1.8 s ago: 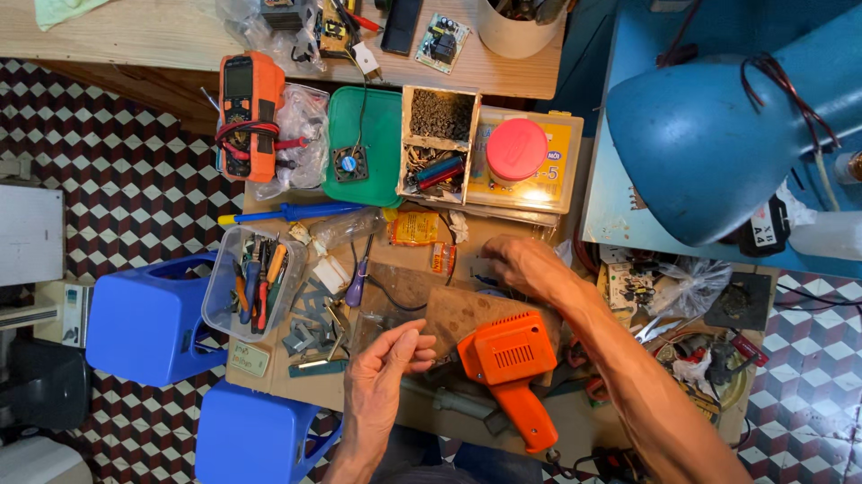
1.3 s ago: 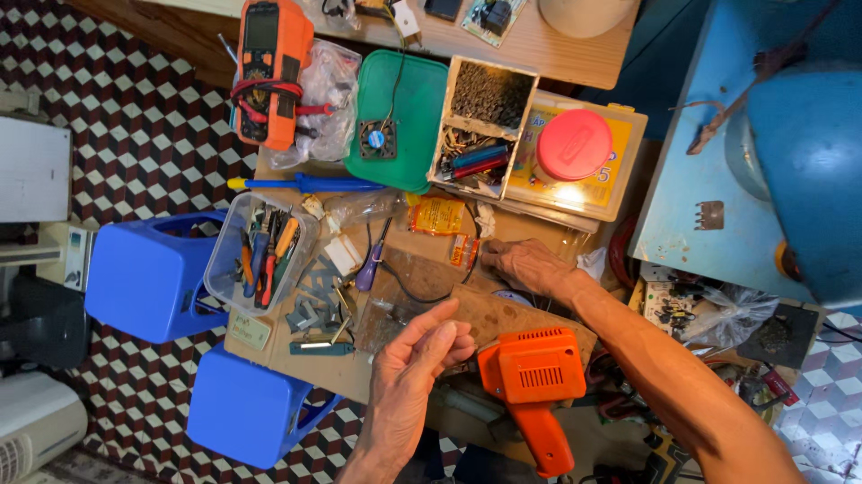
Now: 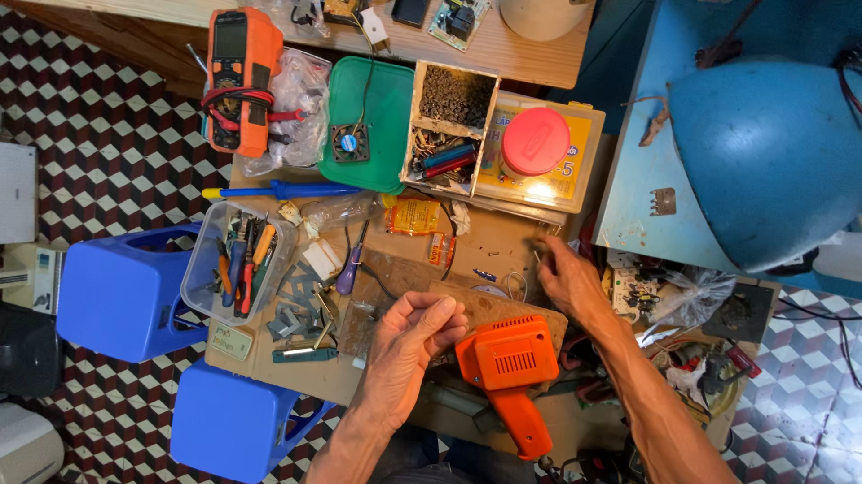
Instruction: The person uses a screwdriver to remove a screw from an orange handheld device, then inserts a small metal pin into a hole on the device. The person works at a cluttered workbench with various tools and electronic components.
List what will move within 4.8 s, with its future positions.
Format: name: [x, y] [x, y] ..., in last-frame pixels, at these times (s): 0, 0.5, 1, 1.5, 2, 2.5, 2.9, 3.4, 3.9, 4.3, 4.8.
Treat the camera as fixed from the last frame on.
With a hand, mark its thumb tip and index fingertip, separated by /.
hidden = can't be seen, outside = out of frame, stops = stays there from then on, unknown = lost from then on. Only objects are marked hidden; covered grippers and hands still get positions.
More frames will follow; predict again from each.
small metal screw pin: hidden [554, 327] [546, 346] [559, 350] [561, 351] [554, 354] [553, 348] stops
left hand: [442, 305]/[442, 302] [476, 308]/[482, 302] [517, 336]/[531, 328] [537, 347]/[542, 336] [535, 358]/[545, 336] [532, 365]/[541, 313] [526, 358]/[534, 311] [531, 355]/[540, 334] [524, 336]/[533, 331] [533, 355]/[546, 337] [530, 346]/[546, 329]
right hand: [544, 269]/[539, 249] [566, 337]/[572, 318] [569, 367]/[582, 358] [577, 367]/[589, 356] [582, 365]/[590, 352] [576, 358]/[580, 346] [570, 365]/[572, 347] [581, 362]/[575, 342] [555, 374]/[559, 350] [575, 366]/[564, 343] [570, 360]/[554, 353]

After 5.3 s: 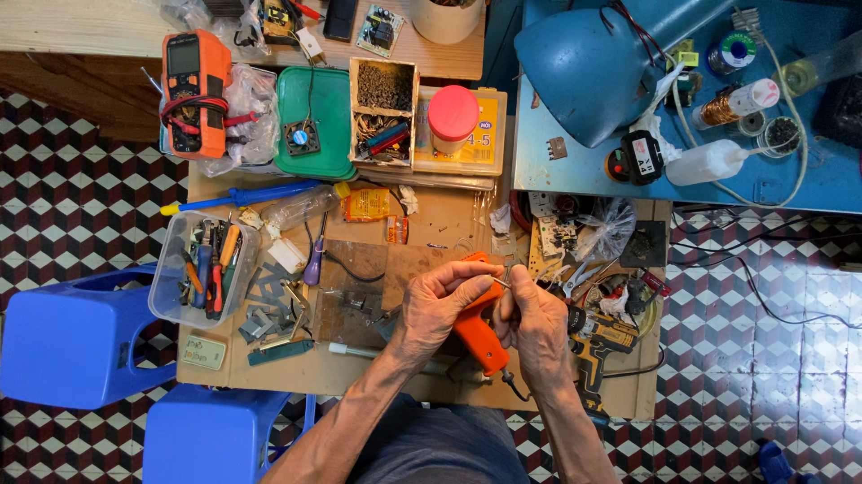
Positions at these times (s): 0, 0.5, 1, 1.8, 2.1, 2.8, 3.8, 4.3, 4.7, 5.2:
orange soldering gun: [471, 317] [471, 317] [475, 304] [475, 316] [474, 322] [472, 321] [462, 321] [464, 307] [463, 301] [447, 292]
small metal screw pin: [502, 282] [501, 285] [508, 270] [508, 263] [502, 260] [485, 276] [485, 280] [508, 276] [494, 277] [478, 309]
left hand: [481, 286]/[493, 272] [480, 284]/[492, 273] [487, 308]/[456, 244] [476, 328]/[472, 261] [464, 321]/[473, 274] [484, 331]/[480, 263] [481, 332]/[478, 268] [477, 306]/[468, 241] [488, 301]/[468, 243] [462, 316]/[466, 305]
right hand: [525, 272]/[501, 308] [539, 272]/[500, 293] [510, 283]/[510, 276] [517, 277]/[509, 267] [513, 271]/[504, 266] [500, 284]/[493, 283] [500, 286]/[491, 283] [521, 284]/[511, 281] [510, 284]/[502, 276] [498, 311]/[486, 305]

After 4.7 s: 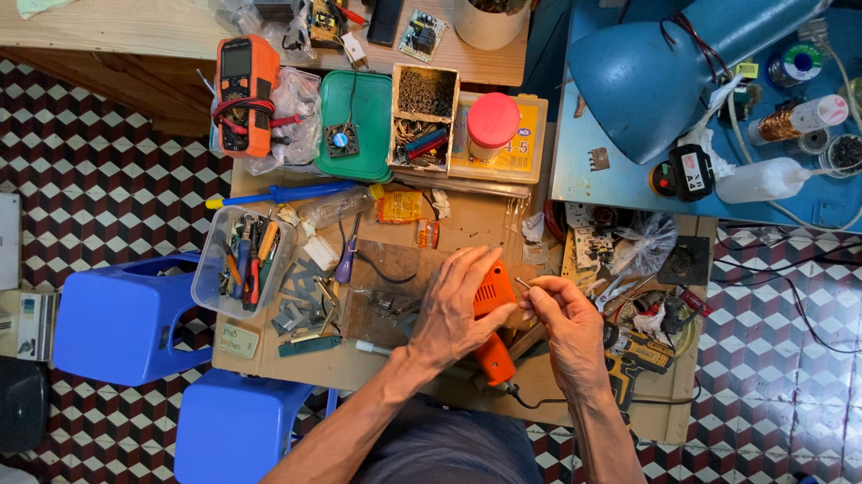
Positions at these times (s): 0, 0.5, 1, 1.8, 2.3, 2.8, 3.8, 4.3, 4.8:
small metal screw pin: [523, 284] [504, 315] [509, 306] [493, 298] [498, 294] [534, 284] [528, 262] [528, 269] [543, 295]
left hand: [515, 308]/[497, 247] [488, 322]/[492, 310] [494, 313]/[496, 303] [478, 294]/[481, 295] [470, 281]/[475, 280] [450, 282]/[449, 277] [516, 273]/[516, 270] [491, 272]/[496, 265] [471, 275]/[473, 266]
right hand: [538, 292]/[531, 283] [525, 318]/[513, 311] [527, 298]/[507, 314] [507, 310]/[501, 303] [513, 306]/[511, 295] [544, 293]/[545, 280] [526, 268]/[553, 241] [526, 276]/[544, 253] [542, 299]/[547, 284]

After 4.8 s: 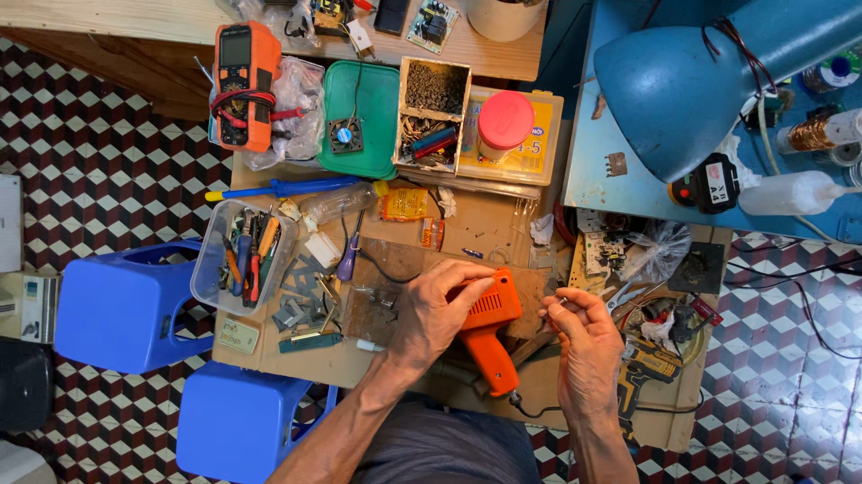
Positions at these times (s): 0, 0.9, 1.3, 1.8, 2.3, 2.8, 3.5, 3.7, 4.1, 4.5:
orange soldering gun: [485, 319] [485, 319] [485, 319] [485, 319] [485, 319] [485, 319] [493, 309] [501, 302] [518, 290] [506, 295]
small metal screw pin: [558, 301] [531, 299] [530, 296] [540, 266] [544, 287] [574, 287] [533, 297] [533, 293] [541, 278] [520, 274]
left hand: [484, 282]/[486, 273] [501, 277]/[496, 273] [486, 270]/[484, 269] [480, 281]/[476, 280] [497, 281]/[491, 275] [496, 272]/[493, 270] [492, 345]/[480, 267] [501, 324]/[492, 259] [500, 320]/[501, 254] [495, 325]/[495, 258]
right hand: [557, 306]/[562, 289] [548, 299]/[545, 288] [551, 296]/[545, 288] [558, 252]/[553, 254] [564, 277]/[557, 277] [593, 277]/[589, 275] [551, 293]/[543, 282] [552, 290]/[546, 279] [556, 281]/[550, 275] [531, 288]/[532, 273]

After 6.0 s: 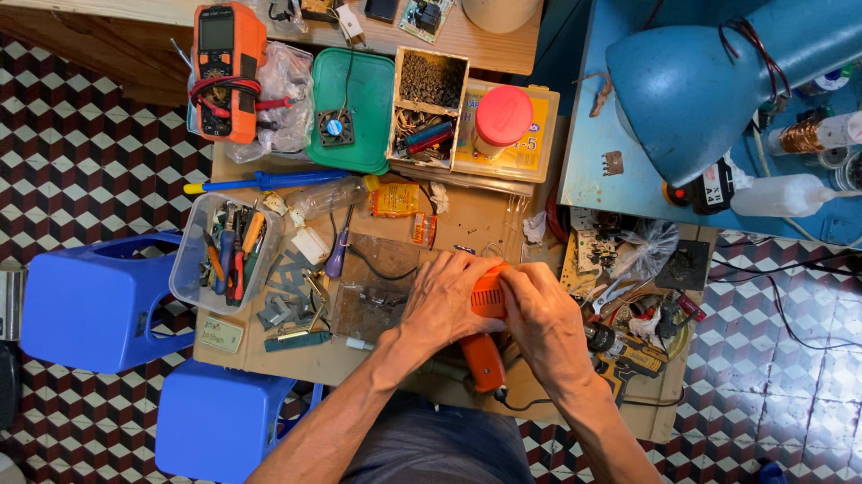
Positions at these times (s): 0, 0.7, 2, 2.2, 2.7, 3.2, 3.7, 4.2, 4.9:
orange soldering gun: [481, 312] [483, 310] [481, 311] [480, 311] [485, 311] [528, 291] [535, 300] [538, 307] [531, 315]
left hand: [500, 328]/[496, 258] [497, 328]/[494, 259] [501, 323]/[494, 257] [502, 327]/[493, 259] [500, 319]/[495, 253] [543, 308]/[529, 234] [561, 314]/[557, 233] [557, 319]/[555, 246] [550, 327]/[550, 252]
right hand: [506, 291]/[504, 271] [510, 289]/[517, 271] [508, 277]/[513, 268] [509, 280]/[513, 274] [504, 277]/[510, 271] [561, 252]/[551, 252] [555, 256]/[549, 253] [548, 256]/[528, 256] [550, 268]/[532, 266]

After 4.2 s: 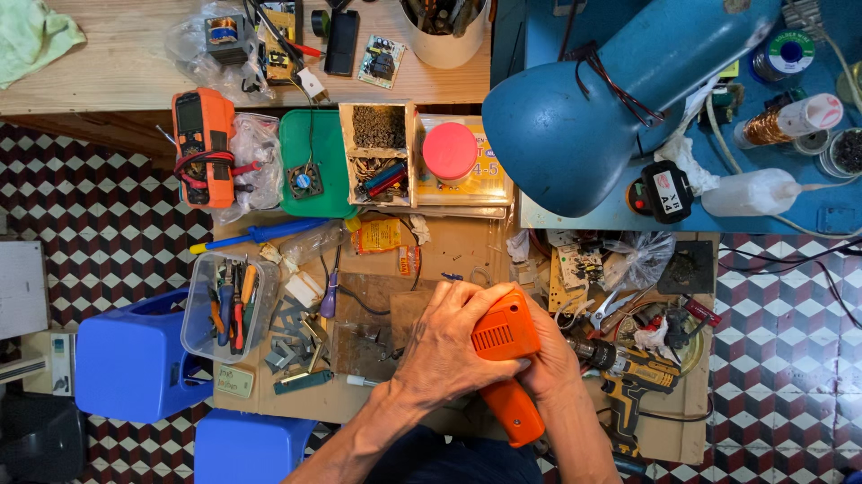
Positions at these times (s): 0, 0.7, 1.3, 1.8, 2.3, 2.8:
orange soldering gun: [502, 348] [496, 357] [494, 359] [485, 359] [481, 367] [460, 412]
left hand: [515, 363]/[507, 286] [508, 372]/[501, 293] [506, 372]/[495, 298] [501, 370]/[486, 300] [502, 378]/[478, 304] [466, 385]/[478, 349]
right hand: [521, 289]/[500, 291] [523, 302]/[506, 300] [522, 308]/[507, 309] [513, 310]/[492, 312] [512, 315]/[491, 318] [491, 353]/[475, 349]

